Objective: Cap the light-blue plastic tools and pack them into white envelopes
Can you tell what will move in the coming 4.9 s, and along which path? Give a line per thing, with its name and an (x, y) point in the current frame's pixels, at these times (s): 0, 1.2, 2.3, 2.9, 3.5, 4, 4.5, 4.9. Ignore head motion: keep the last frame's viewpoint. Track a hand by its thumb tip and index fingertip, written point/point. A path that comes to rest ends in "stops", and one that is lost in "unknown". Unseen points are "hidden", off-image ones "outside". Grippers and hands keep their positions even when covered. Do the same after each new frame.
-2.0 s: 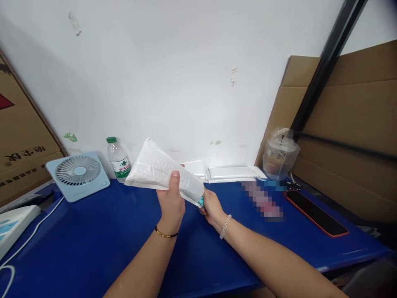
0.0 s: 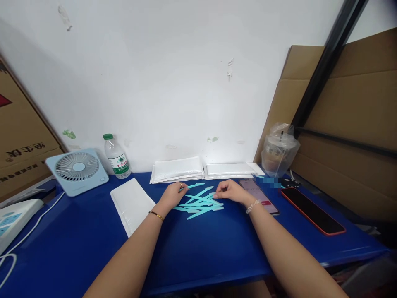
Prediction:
bunch of light-blue plastic tools: (198, 203) (207, 208) (208, 206) (205, 207) (205, 207) (206, 210) (202, 204) (206, 206)
clear plastic caps: hidden (223, 204) (216, 192) stops
left hand: (188, 187)/(188, 191) (200, 202)/(198, 200) (203, 202)/(201, 201) (196, 199)/(194, 194) (197, 198)/(195, 200) (203, 206)/(200, 209) (196, 197)/(193, 199) (208, 211)/(206, 211)
right hand: (215, 193)/(217, 195) (214, 200)/(215, 199) (221, 203)/(223, 200) (222, 204)/(222, 201) (220, 197)/(221, 196) (220, 206)/(220, 205) (221, 199)/(222, 199) (224, 215)/(224, 213)

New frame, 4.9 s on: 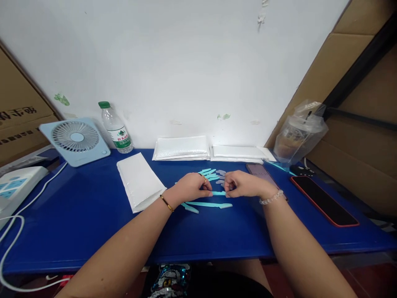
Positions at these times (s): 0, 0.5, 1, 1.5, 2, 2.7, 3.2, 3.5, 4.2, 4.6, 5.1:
bunch of light-blue plastic tools: (210, 187) (206, 178) (207, 177) (204, 180) (205, 178) (202, 179) (203, 180) (210, 181) stops
left hand: (212, 192)/(210, 192) (203, 182)/(202, 180) (203, 187)/(201, 184) (196, 196)/(195, 196) (204, 189)/(200, 189) (199, 174)/(195, 172) (202, 177)/(198, 176) (210, 193)/(207, 193) (201, 184)/(199, 183) (200, 182)/(198, 181) (204, 186)/(201, 186)
right hand: (229, 197)/(229, 196) (225, 196)/(226, 191) (227, 180)/(227, 181) (217, 182)/(212, 181) (216, 183)/(212, 180) (225, 163)/(222, 164) (217, 170)/(214, 172) (225, 179)/(225, 181) (225, 186)/(225, 187) (224, 182)/(224, 184) (218, 185)/(219, 186)

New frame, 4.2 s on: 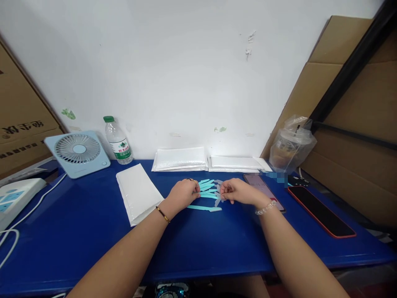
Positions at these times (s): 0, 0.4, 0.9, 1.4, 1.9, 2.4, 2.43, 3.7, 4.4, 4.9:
left hand: (200, 196)/(198, 195) (198, 193)/(196, 193) (202, 198)/(200, 197) (202, 199)/(201, 198) (199, 199)/(196, 199) (203, 204)/(200, 203) (204, 205)/(201, 203) (195, 195)/(194, 198) (198, 195)/(196, 198) (198, 193)/(197, 190)
right hand: (223, 197)/(223, 198) (222, 193)/(222, 195) (216, 196)/(217, 197) (223, 204)/(221, 202) (225, 198)/(222, 200) (219, 200)/(219, 204) (220, 198)/(220, 203) (230, 191)/(225, 191) (221, 193)/(219, 194) (219, 188)/(217, 187)

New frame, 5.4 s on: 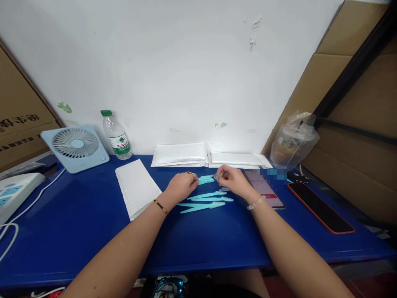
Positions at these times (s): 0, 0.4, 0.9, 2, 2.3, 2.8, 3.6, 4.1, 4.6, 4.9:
left hand: (197, 181)/(195, 186) (199, 178)/(197, 183) (201, 190)/(199, 193) (197, 186)/(196, 187) (194, 181)/(195, 180) (193, 182)/(194, 185) (193, 180)/(192, 177) stops
right hand: (219, 179)/(218, 178) (220, 171)/(222, 170) (223, 174)/(223, 176) (215, 185)/(217, 187) (220, 191)/(219, 192) (226, 184)/(223, 183) (223, 179)/(221, 179) (223, 181)/(222, 182) (222, 179)/(220, 181) (220, 179)/(219, 180)

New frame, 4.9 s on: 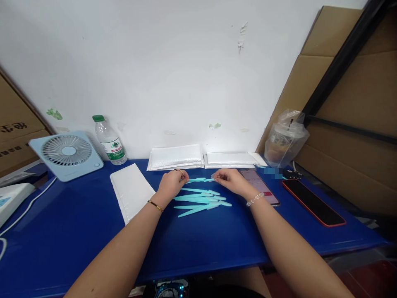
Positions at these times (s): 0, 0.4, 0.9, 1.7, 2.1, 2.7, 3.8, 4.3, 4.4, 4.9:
white padded envelope: (133, 192) (133, 192) (133, 192) (133, 192) (133, 192) (133, 192) (135, 196) (159, 191) (170, 188) (181, 186)
bunch of light-blue plastic tools: (200, 198) (200, 198) (200, 199) (201, 198) (205, 198) (211, 185) (225, 177) (240, 171) (246, 166) hidden
left hand: (187, 180)/(187, 182) (189, 182)/(188, 180) (188, 183)/(188, 182) (193, 184)/(192, 183) (194, 204)/(196, 196) (209, 193)/(209, 191) (115, 203)/(147, 176) (160, 201)/(168, 186) (176, 197)/(179, 182) (197, 177)/(188, 159)
right hand: (217, 180)/(215, 181) (217, 178)/(213, 176) (214, 177)/(214, 180) (210, 182)/(207, 183) (214, 204)/(208, 197) (219, 171)/(210, 164) (213, 172)/(212, 174) (239, 155)/(235, 167) (253, 147)/(245, 162) (183, 148)/(188, 134)

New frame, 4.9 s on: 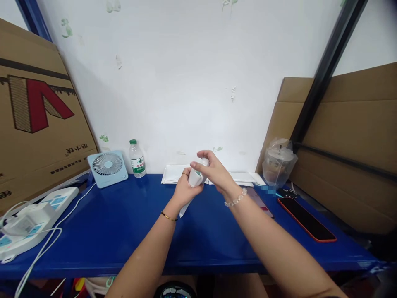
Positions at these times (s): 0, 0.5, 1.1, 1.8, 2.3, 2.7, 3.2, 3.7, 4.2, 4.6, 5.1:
white padded envelope: (192, 186) (190, 197) (231, 171) (232, 174) stops
white padded envelope: (178, 173) (178, 173) (178, 173) (179, 171) (176, 179) (162, 193) (184, 169) (171, 164) (156, 194) (153, 199) (148, 206)
bunch of light-blue plastic tools: hidden hidden hidden hidden hidden hidden hidden (203, 192) (209, 204) (206, 211) (214, 207)
left hand: (203, 186)/(197, 173) (189, 183)/(193, 178) (195, 197)/(193, 194) (182, 186)/(187, 192) (176, 185)/(182, 193) (162, 185)/(170, 183) (194, 169)/(188, 165) (178, 163)/(171, 158) (159, 182)/(156, 177) unknown
right hand: (195, 164)/(198, 156) (196, 180)/(195, 176) (249, 166)/(250, 172) (202, 168)/(205, 165) (198, 184)/(201, 180) (193, 208)/(189, 214) (204, 185)/(200, 184) (207, 182)/(207, 189) (216, 187)/(220, 197) (209, 192)/(215, 202) (223, 185)/(221, 189)

